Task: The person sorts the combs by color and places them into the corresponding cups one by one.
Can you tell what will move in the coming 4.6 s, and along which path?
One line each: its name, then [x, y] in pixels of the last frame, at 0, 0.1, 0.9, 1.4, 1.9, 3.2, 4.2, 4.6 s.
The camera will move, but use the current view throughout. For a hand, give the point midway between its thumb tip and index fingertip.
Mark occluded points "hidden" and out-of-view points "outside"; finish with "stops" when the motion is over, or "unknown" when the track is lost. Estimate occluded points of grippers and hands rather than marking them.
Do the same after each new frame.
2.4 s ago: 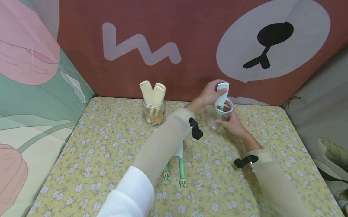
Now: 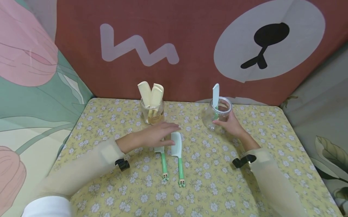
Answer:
white comb with green handle: [163, 153] [163, 153] [159, 154] [156, 154] [154, 151] [166, 142] [187, 106] [206, 90]
left hand: [179, 137] [176, 139] [159, 146] [153, 144] [146, 145] [169, 128] [193, 91] [213, 71]

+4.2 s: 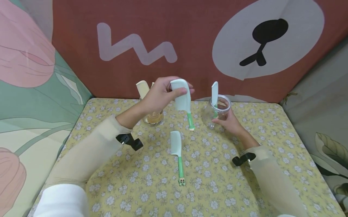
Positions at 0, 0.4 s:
white comb with green handle: [186, 105] [204, 89]
left hand: [191, 89] [211, 69]

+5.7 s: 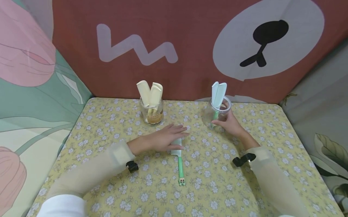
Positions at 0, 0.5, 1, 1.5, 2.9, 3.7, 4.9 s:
white comb with green handle: [179, 157] [179, 157] [177, 156] [176, 157] [179, 140] [185, 122] [210, 85]
left hand: [187, 141] [180, 144] [177, 145] [171, 147] [183, 128] [190, 109] [216, 66]

